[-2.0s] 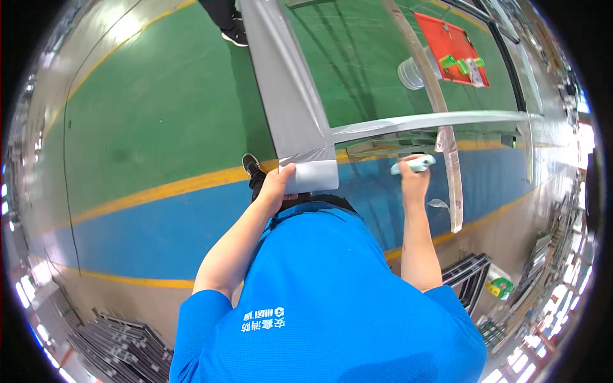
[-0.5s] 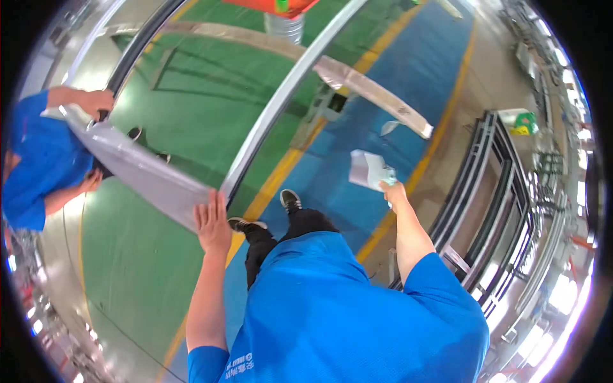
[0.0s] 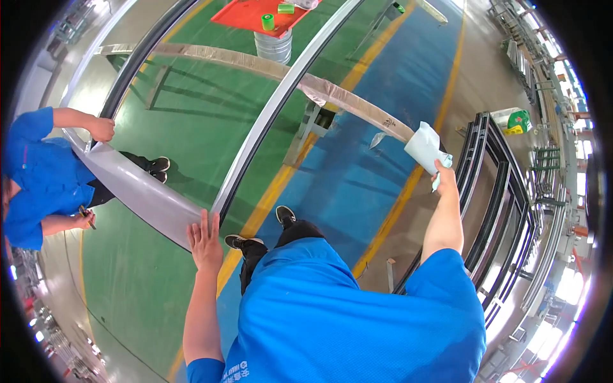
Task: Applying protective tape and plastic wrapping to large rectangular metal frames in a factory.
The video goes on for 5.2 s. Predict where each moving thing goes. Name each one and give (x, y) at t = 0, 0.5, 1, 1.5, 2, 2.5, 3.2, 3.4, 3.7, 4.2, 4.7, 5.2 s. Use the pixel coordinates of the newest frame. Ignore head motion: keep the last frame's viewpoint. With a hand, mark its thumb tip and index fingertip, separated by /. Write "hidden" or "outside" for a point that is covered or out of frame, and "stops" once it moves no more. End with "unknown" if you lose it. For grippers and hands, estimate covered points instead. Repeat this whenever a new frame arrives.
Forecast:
silver-grey protective tape roll: (424, 147) (398, 124) (381, 128) stops
light blue utility knife: (442, 170) (422, 130) (305, 154) (216, 220) (287, 154) (302, 235) (320, 250) (319, 246) (310, 242) (298, 230) (291, 227) (304, 211)
left hand: (209, 239)/(214, 214) (214, 238)/(219, 213) (220, 254)/(215, 234) (201, 262)/(201, 253) (189, 243)/(195, 241) (192, 212)/(205, 205) (212, 226)/(212, 225) (217, 233)/(224, 228) (216, 243)/(219, 235) (218, 247)/(223, 239) stops
right hand: (434, 159)/(434, 163) (408, 122)/(414, 132) (300, 137)/(299, 141) (211, 226)/(212, 219) (276, 154)/(280, 141) (291, 232)/(300, 225) (309, 247)/(317, 240) (309, 244)/(316, 238) (300, 239)/(308, 232) (287, 228)/(296, 221) (281, 224)/(288, 218) (293, 209)/(297, 205)

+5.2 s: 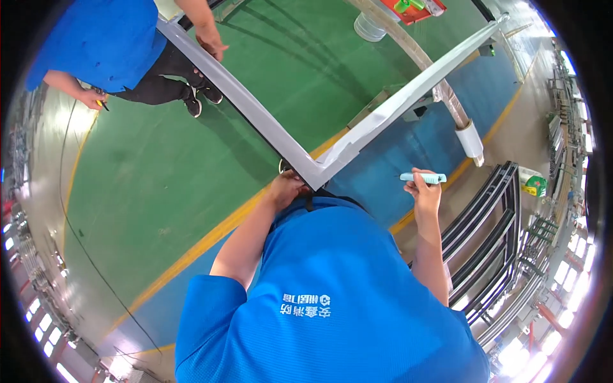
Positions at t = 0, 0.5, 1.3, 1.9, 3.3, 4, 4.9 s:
light blue utility knife: (423, 177) (415, 181) (353, 151) (350, 148) (432, 257) (520, 233) (547, 152)
left hand: (305, 181)/(309, 176) (304, 183)/(310, 169) (238, 151)/(244, 149) (214, 77)/(219, 58) (413, 240)/(406, 240) (501, 229)/(493, 230) (532, 151)/(531, 153)
right hand: (416, 172)/(416, 170) (397, 176)/(397, 175) (351, 158)/(366, 154) (344, 159)/(360, 156) (401, 250)/(416, 236) (493, 233)/(506, 228) (532, 165)/(537, 152)

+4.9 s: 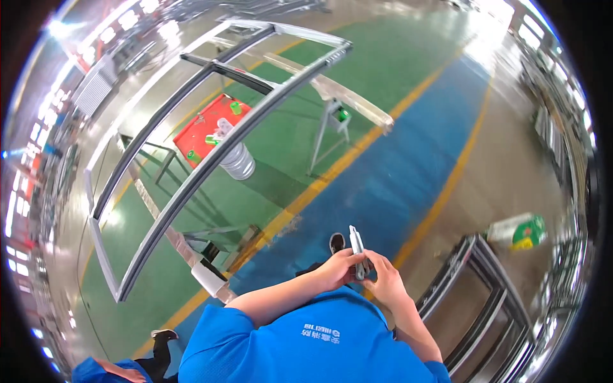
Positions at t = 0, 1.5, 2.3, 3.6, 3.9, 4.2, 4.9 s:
light blue utility knife: (357, 251) (231, 104) (201, 123) stops
patterned plastic wrap roll: (225, 127) (225, 127) (231, 138) (262, 69) (259, 60) (266, 60) (272, 99)
left hand: (363, 252)/(368, 255) (237, 116)/(238, 119) (228, 135)/(218, 141) (233, 79)/(245, 72) (237, 77)/(229, 90) (236, 89)/(234, 90) (257, 109)/(255, 117)
right hand: (361, 281)/(367, 252) (308, 92)/(304, 89) (326, 90)/(315, 88) (272, 74)/(256, 70) (269, 56)/(251, 70) (265, 55)/(254, 70) (268, 90)/(264, 92)

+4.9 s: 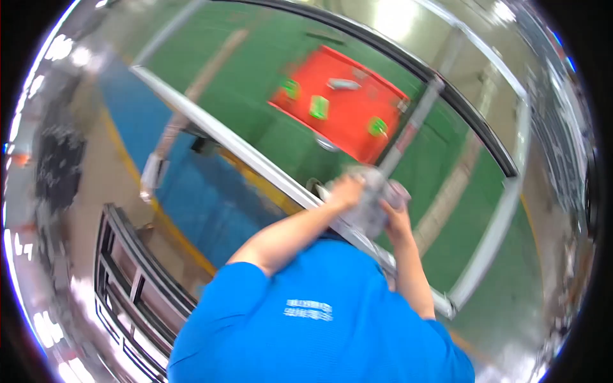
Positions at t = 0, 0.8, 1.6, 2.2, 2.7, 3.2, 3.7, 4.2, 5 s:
patterned plastic wrap roll: (385, 207) (380, 207) (378, 203) (370, 203) (360, 170) (379, 199) (401, 216) (384, 203) (430, 196)
left hand: (371, 185)/(364, 181) (368, 208)/(366, 210) (370, 202)/(369, 201) (361, 199)/(358, 200) (361, 171)/(363, 169) (388, 201)/(390, 188) (401, 206)/(395, 205) (361, 186)/(360, 188) (412, 196)/(412, 182)
right hand: (391, 206)/(398, 194) (387, 179)/(378, 176) (379, 195)/(365, 194) (368, 198)/(393, 192) (367, 197)/(391, 190) (364, 194)/(386, 184) (395, 211)/(400, 203) (373, 199)/(374, 193) (432, 193)/(426, 187)

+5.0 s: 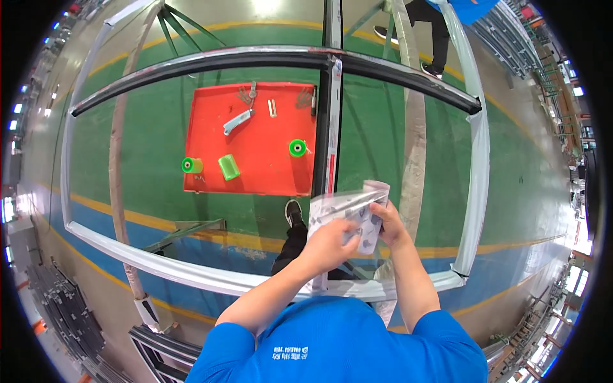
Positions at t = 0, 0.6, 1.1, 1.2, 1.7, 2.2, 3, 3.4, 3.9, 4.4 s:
patterned plastic wrap roll: (371, 217) (286, 180) (359, 180) (337, 181) (336, 156) (324, 145) (323, 125) (341, 94) (310, 108) (343, 73)
left hand: (351, 231)/(342, 213) (295, 188)/(291, 178) (311, 161)/(314, 160) (306, 166)/(306, 163) (343, 166)/(321, 145) (322, 149)/(318, 145) (316, 129)/(316, 131) (338, 98)/(319, 85) (317, 108)/(317, 114) (345, 72)/(336, 71)
right hand: (371, 208)/(362, 193) (334, 179)/(328, 181) (351, 170)/(357, 161) (333, 166)/(333, 162) (358, 144)/(351, 140) (341, 140)/(327, 143) (340, 121)/(336, 121) (366, 103)/(363, 98) (334, 109)/(326, 114) (361, 79)/(349, 81)

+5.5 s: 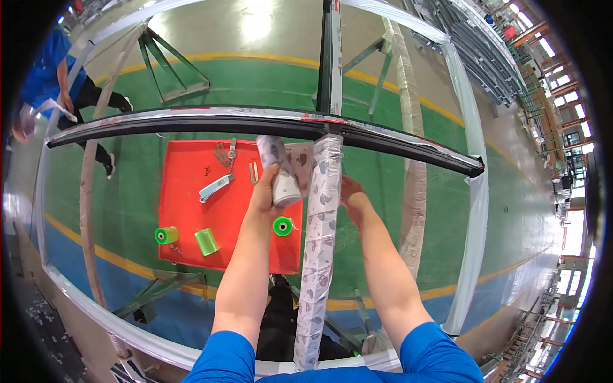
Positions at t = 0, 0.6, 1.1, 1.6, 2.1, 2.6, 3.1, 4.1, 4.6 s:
patterned plastic wrap roll: (278, 170) (341, 128) (336, 128) (340, 133) stops
left hand: (278, 164)/(288, 165) (356, 128)/(316, 118) (343, 138)/(299, 125) (252, 367)/(229, 354) outside outside outside (501, 281)/(499, 271) (488, 257)/(480, 254)
right hand: (335, 183)/(329, 178) (382, 276)/(376, 270) (391, 295)/(384, 288) (385, 322)/(379, 313) (391, 363)/(386, 354) outside outside/(429, 381) (496, 291)/(493, 289) (516, 190)/(511, 184)

